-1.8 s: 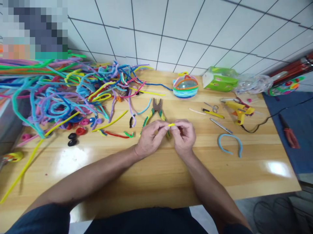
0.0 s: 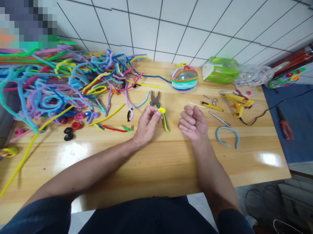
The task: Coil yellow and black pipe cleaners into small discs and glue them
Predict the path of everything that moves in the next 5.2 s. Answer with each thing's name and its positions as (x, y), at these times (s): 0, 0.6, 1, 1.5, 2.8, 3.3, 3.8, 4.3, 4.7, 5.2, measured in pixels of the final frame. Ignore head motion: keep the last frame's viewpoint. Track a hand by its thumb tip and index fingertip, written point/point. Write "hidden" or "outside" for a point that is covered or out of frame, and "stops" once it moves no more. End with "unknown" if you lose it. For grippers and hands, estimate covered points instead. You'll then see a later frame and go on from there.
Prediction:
yellow pipe cleaner disc: (162, 110) (169, 117) (168, 115) (166, 113) (166, 113) (168, 117) (167, 117) (167, 117) (168, 115) (167, 113)
left hand: (163, 110)/(159, 114) (169, 116)/(165, 117) (168, 115)/(164, 116) (168, 113)/(162, 115) (169, 117)/(165, 116) (169, 118)/(165, 121) (169, 119)/(166, 122) (170, 120)/(167, 122) (170, 117)/(164, 120) (169, 116)/(164, 112)
right hand: (195, 104)/(189, 115) (199, 102)/(186, 120) (200, 101)/(186, 118) (195, 97)/(182, 114) (168, 114)/(168, 116) (169, 115)/(170, 113) (169, 115)/(169, 116) (168, 114)/(169, 117) (170, 112)/(169, 113) (168, 113)/(168, 111)

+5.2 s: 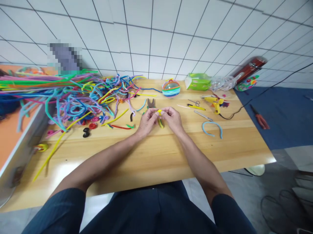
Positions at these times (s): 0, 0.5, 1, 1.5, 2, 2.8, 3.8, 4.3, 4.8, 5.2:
yellow pipe cleaner disc: (160, 112) (172, 120) stops
black pipe cleaner: (86, 135) (86, 135) (86, 135) (86, 135) (84, 136) (80, 137) (146, 135) (146, 136) (145, 135) (146, 139)
left hand: (161, 112)/(158, 112) (150, 140)/(151, 142) (151, 143)/(153, 145) (148, 141)/(150, 142) (100, 135)/(100, 136) (85, 138)/(84, 140) (148, 137)/(147, 137) (147, 135)/(145, 139) (144, 134)/(143, 139) (147, 140)/(145, 142)
right hand: (161, 112)/(161, 112) (177, 119)/(175, 117) (174, 119)/(172, 120) (178, 117)/(177, 118) (178, 117)/(177, 118) (178, 117)/(177, 117) (146, 134)/(148, 136) (146, 135)/(148, 138) (147, 133)/(151, 136) (146, 140)/(149, 139)

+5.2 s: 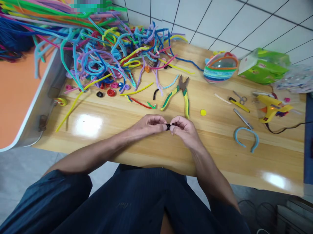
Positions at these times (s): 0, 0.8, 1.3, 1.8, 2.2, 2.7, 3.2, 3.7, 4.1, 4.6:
black pipe cleaner: (168, 127) (177, 125) (167, 126) (189, 132) (195, 123) (193, 105) (182, 110) (193, 109) (186, 107) (196, 118)
left hand: (170, 129)/(165, 129) (173, 129)/(166, 125) (175, 138)/(171, 131) (176, 139)/(172, 127) (181, 130)/(176, 132) (184, 113)/(174, 119) (182, 128)/(173, 129) (185, 123)/(176, 125) (185, 126)/(177, 125) (183, 114)/(176, 115)
right hand: (167, 128)/(170, 127) (188, 115)/(187, 115) (168, 130)/(171, 130) (190, 130)/(192, 132) (194, 119)/(196, 122) (181, 115)/(181, 115) (177, 119)/(182, 125) (187, 116)/(185, 116) (180, 118)/(181, 120) (187, 118)/(185, 116)

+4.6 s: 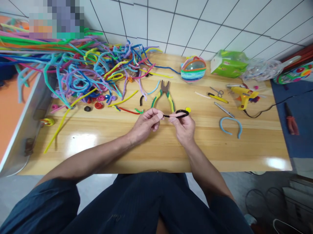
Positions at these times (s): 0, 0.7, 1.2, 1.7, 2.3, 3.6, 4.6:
black pipe cleaner: (177, 115) (173, 120) (168, 118) (174, 111) (172, 92) (174, 86) (174, 94)
left hand: (165, 113)/(161, 116) (163, 111)/(160, 117) (163, 118)/(164, 116) (168, 112)/(164, 116) (173, 86)/(175, 88) (174, 86)/(172, 90) (175, 87)/(173, 90)
right hand: (171, 116)/(170, 115) (175, 115)/(168, 114) (166, 118)/(164, 119) (169, 109)/(168, 113) (178, 85)/(176, 90) (177, 88)/(176, 92) (178, 89)/(178, 94)

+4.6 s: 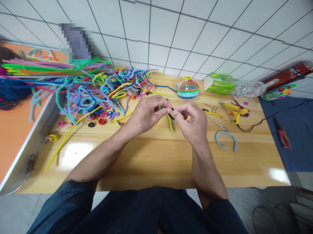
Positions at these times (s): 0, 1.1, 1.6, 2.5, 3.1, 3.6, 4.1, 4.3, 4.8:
black pipe cleaner: (172, 116) (170, 116) (171, 123) (171, 126) (173, 118) (180, 129) (178, 128) (178, 129) (177, 124)
left hand: (172, 110)/(171, 112) (178, 107)/(172, 108) (180, 115)/(172, 113) (181, 119)/(171, 116) (179, 112)/(169, 115) (178, 117)/(176, 113) (178, 117)/(179, 114) (179, 118)/(177, 116) (178, 113)/(175, 109)

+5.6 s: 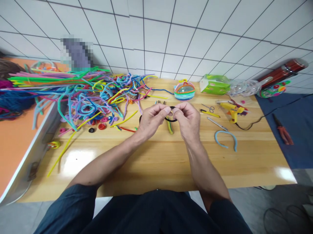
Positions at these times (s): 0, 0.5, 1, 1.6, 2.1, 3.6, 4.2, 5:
black pipe cleaner: (172, 119) (168, 118) (166, 120) (172, 120) (168, 115) (169, 108) (169, 112) (170, 113)
left hand: (174, 107)/(170, 114) (174, 108)/(167, 111) (171, 107)/(165, 110) (174, 111)/(167, 112) (171, 107)/(167, 110) stops
right hand: (172, 109)/(174, 111) (171, 109)/(169, 108) (168, 110)/(165, 110) (170, 110)/(168, 109) (168, 108)/(169, 110) (170, 108)/(169, 109) (171, 108)/(171, 110) (171, 107)/(172, 111)

